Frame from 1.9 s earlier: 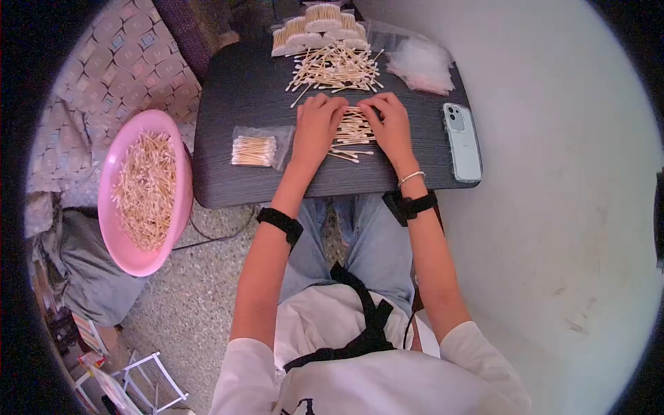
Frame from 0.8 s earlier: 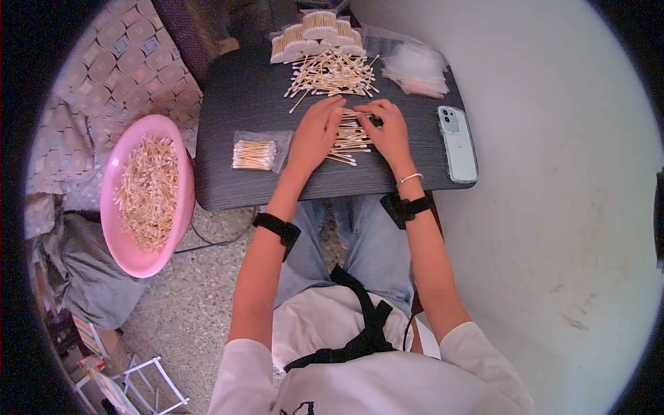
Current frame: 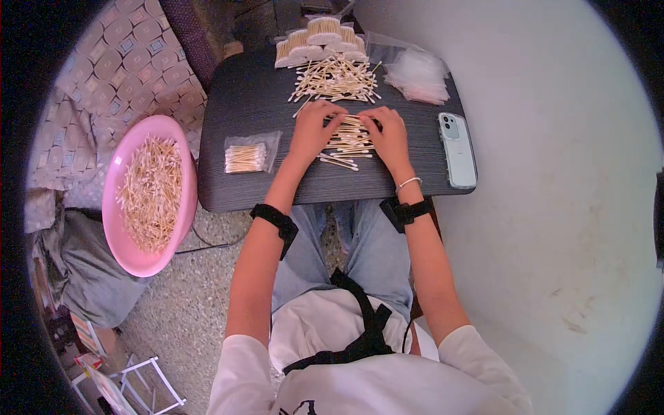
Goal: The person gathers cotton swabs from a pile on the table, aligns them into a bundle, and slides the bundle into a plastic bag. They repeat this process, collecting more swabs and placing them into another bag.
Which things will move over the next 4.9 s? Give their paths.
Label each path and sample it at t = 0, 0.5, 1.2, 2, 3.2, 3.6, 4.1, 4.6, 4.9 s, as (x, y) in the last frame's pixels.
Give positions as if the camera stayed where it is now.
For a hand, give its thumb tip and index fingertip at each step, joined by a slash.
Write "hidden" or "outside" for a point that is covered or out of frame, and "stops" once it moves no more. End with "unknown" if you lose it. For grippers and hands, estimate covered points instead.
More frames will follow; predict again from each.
left hand: (342, 118)/(343, 112) (342, 110)/(341, 103) (350, 124)/(351, 114) (350, 123)/(348, 114) (349, 137)/(340, 109) (349, 140)/(333, 114) (347, 139)/(338, 119) (338, 140)/(339, 122) (341, 142)/(342, 127)
right hand: (361, 118)/(361, 116) (368, 116)/(366, 110) (371, 117)/(370, 113) (377, 119)/(370, 114) (365, 133)/(368, 116) (364, 136)/(367, 125) (359, 141)/(359, 128) (365, 140)/(365, 130) (366, 140)/(369, 135)

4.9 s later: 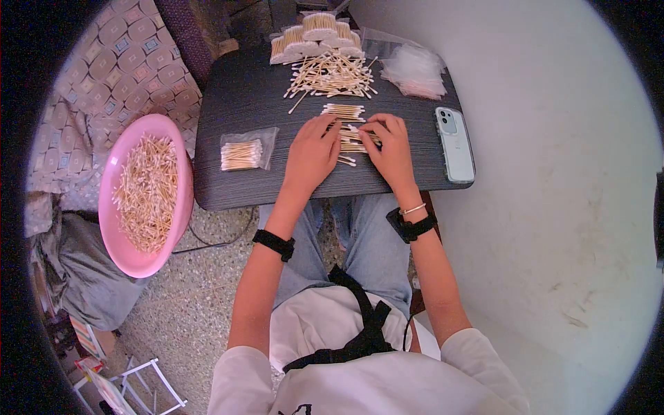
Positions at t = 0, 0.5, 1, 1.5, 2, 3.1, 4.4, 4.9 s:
left hand: (337, 138)/(339, 122) (342, 139)/(342, 125) (349, 143)/(352, 124) (351, 146)/(357, 125) (352, 144)/(354, 122) (349, 140)/(348, 119) (330, 129)/(326, 124) (332, 132)/(331, 123)
right hand: (362, 135)/(365, 130) (378, 123)/(379, 121) (375, 129)/(372, 122) (374, 132)/(371, 128) (375, 128)/(376, 124) (377, 128)/(377, 125) (378, 137)/(377, 128) (378, 130)/(374, 122)

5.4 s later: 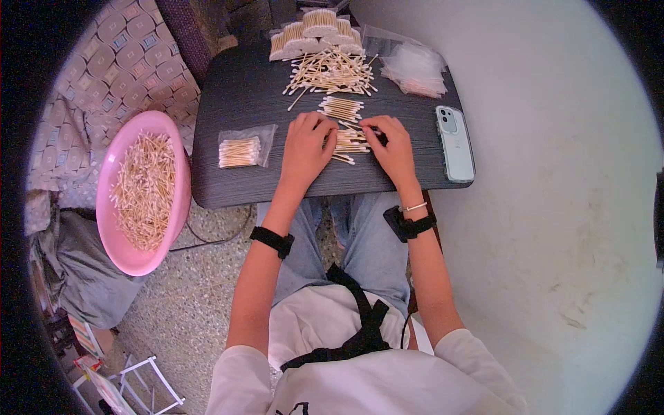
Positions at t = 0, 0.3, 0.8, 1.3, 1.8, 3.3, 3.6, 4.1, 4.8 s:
left hand: (335, 133)/(334, 127) (334, 134)/(333, 126) (335, 134)/(333, 127) (332, 129)/(333, 121) (328, 123)/(323, 103) (338, 132)/(337, 113) (331, 124)/(324, 105) (330, 123)/(325, 103) (327, 130)/(327, 123)
right hand: (367, 130)/(365, 124) (364, 135)/(365, 128) (367, 131)/(370, 128) (356, 127)/(358, 125) (346, 123)/(349, 115) (349, 125)/(352, 122) (345, 120)/(350, 107) (348, 117)/(356, 98) (346, 128)/(348, 124)

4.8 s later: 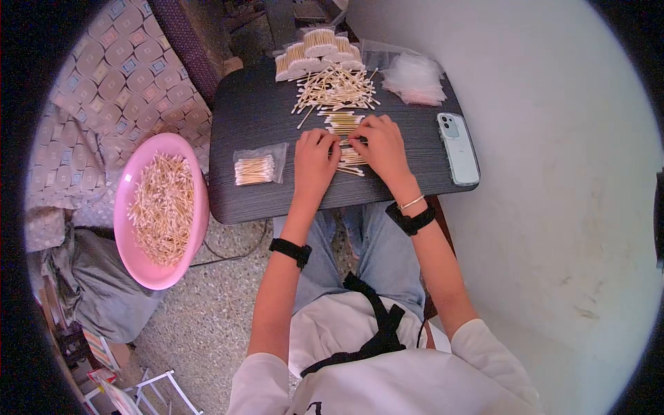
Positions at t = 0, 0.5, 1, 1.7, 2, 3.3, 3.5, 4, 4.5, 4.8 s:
left hand: (336, 145)/(335, 138) (336, 146)/(339, 139) (350, 150)/(344, 140) (340, 153)/(342, 145) (348, 155)/(351, 143) (347, 152)/(343, 145) stops
right hand: (353, 142)/(355, 138) (353, 147)/(355, 141) (356, 140)/(356, 138) (366, 150)/(363, 143) (376, 156)/(371, 144) (365, 144)/(364, 142) (368, 138)/(367, 136) (370, 136)/(371, 133) (364, 155)/(366, 150) (367, 150)/(369, 145)

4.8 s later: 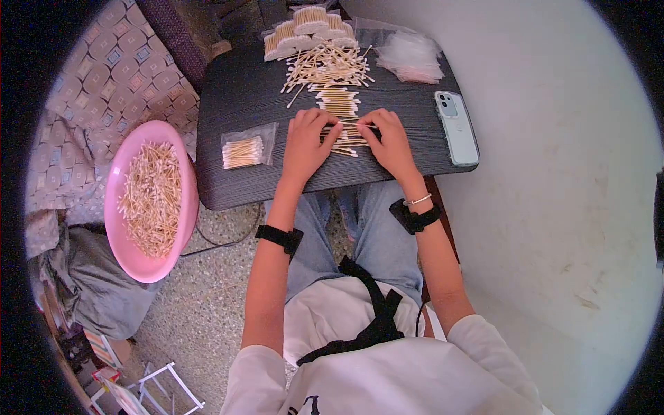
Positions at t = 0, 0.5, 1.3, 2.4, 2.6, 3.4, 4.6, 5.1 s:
left hand: (339, 127)/(334, 122) (330, 122)/(329, 118) (323, 123)/(323, 121) (330, 164)/(323, 138) (329, 163)/(325, 137) (330, 163)/(331, 134) stops
right hand: (361, 128)/(363, 123) (363, 118)/(364, 117) (361, 125)/(359, 117) (349, 140)/(344, 131) (351, 136)/(349, 129) (392, 196)/(395, 196) (398, 201)/(398, 194) (353, 156)/(353, 149)

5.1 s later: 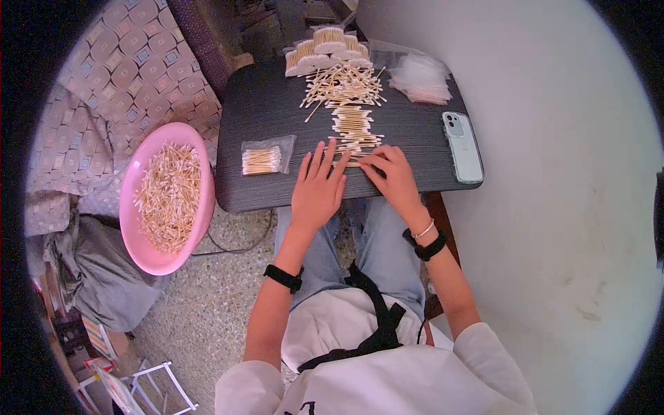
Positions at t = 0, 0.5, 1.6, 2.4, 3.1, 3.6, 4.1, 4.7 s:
bunch of wooden cotton swabs: (355, 139) (354, 139) (353, 137) (352, 136) (355, 138) (355, 141) (356, 145) (356, 153)
left hand: (343, 175)/(347, 149) (349, 179)/(344, 149) (344, 146)/(318, 122) (332, 129)/(325, 112) (320, 119)/(316, 102) (351, 165)/(350, 135) (355, 171)/(353, 141) (353, 170)/(351, 143)
right hand: (364, 170)/(364, 163) (369, 157)/(368, 151) (375, 148)/(379, 125) (358, 140)/(365, 115) (368, 131)/(374, 109) (360, 166)/(360, 136) (359, 170)/(361, 142) (362, 171)/(359, 145)

